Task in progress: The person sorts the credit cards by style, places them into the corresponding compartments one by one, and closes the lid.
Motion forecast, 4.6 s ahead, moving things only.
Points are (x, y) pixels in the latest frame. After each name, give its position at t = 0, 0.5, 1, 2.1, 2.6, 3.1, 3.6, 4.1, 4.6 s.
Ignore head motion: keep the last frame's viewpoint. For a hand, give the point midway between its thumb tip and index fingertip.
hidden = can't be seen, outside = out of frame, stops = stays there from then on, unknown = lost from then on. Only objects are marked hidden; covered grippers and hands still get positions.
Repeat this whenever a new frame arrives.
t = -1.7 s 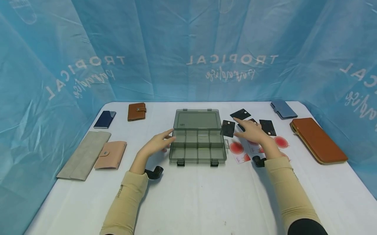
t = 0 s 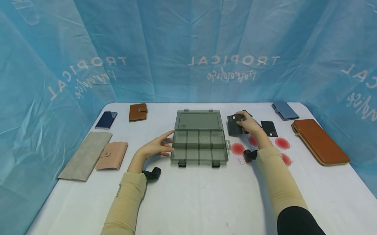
black credit card: (235, 123) (225, 120) (194, 128) (185, 139) stops
right hand: (231, 117) (219, 112) (193, 124) (185, 134) (190, 130) (231, 119) (247, 126) (247, 126) (246, 115)

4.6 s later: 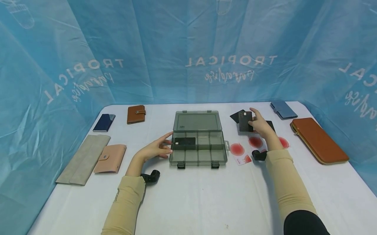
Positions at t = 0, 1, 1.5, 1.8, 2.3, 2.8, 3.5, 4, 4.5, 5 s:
black credit card: (246, 121) (204, 128) (191, 136) (186, 139) (185, 140) stops
right hand: (244, 115) (204, 124) (191, 130) (189, 133) (187, 136) (194, 127) (247, 119) (259, 126) stops

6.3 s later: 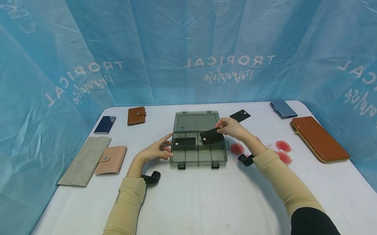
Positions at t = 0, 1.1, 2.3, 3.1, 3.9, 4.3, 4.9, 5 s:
black credit card: (240, 116) (240, 116) (239, 120) (240, 123) (231, 118) (214, 125) (209, 138) (209, 139)
right hand: (212, 129) (212, 134) (229, 127) (238, 129) (234, 118) (218, 121) (212, 134) (212, 135)

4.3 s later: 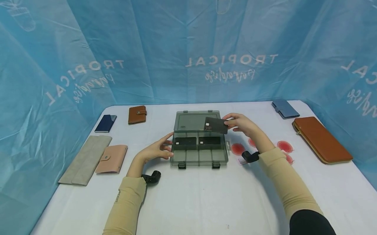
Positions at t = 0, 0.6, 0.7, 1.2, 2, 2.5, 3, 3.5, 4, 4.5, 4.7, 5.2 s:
black credit card: (216, 125) (211, 138) (212, 140) (210, 143) stops
red and white credit card: (240, 152) (240, 152) (240, 152) (240, 152) (241, 152) (242, 141) (214, 138) (193, 152) (184, 155) stops
right hand: (220, 121) (213, 134) (214, 134) (214, 132) (233, 152) (238, 128) (218, 129) (193, 145) (188, 151) (193, 147) (204, 139) (235, 135)

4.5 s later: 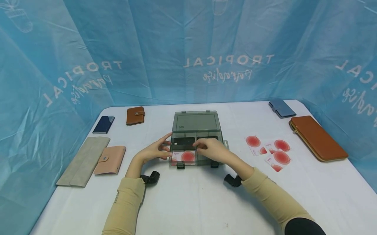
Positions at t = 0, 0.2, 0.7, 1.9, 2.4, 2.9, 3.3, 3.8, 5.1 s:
red and white credit card: (256, 145) (256, 145) (256, 145) (255, 139) (233, 134) (196, 149) (184, 155) stops
right hand: (191, 147) (202, 139) (233, 135) (248, 134) (234, 123) (198, 141) (188, 150) (189, 152) (261, 151)

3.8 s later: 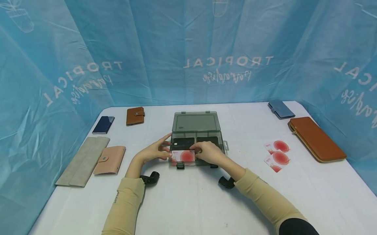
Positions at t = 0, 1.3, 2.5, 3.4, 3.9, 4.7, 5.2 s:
red and white credit card: (277, 161) (277, 161) (250, 138) (211, 154) stops
right hand: (189, 152) (260, 152) (247, 135) (211, 147) (211, 150) (241, 143) (270, 146)

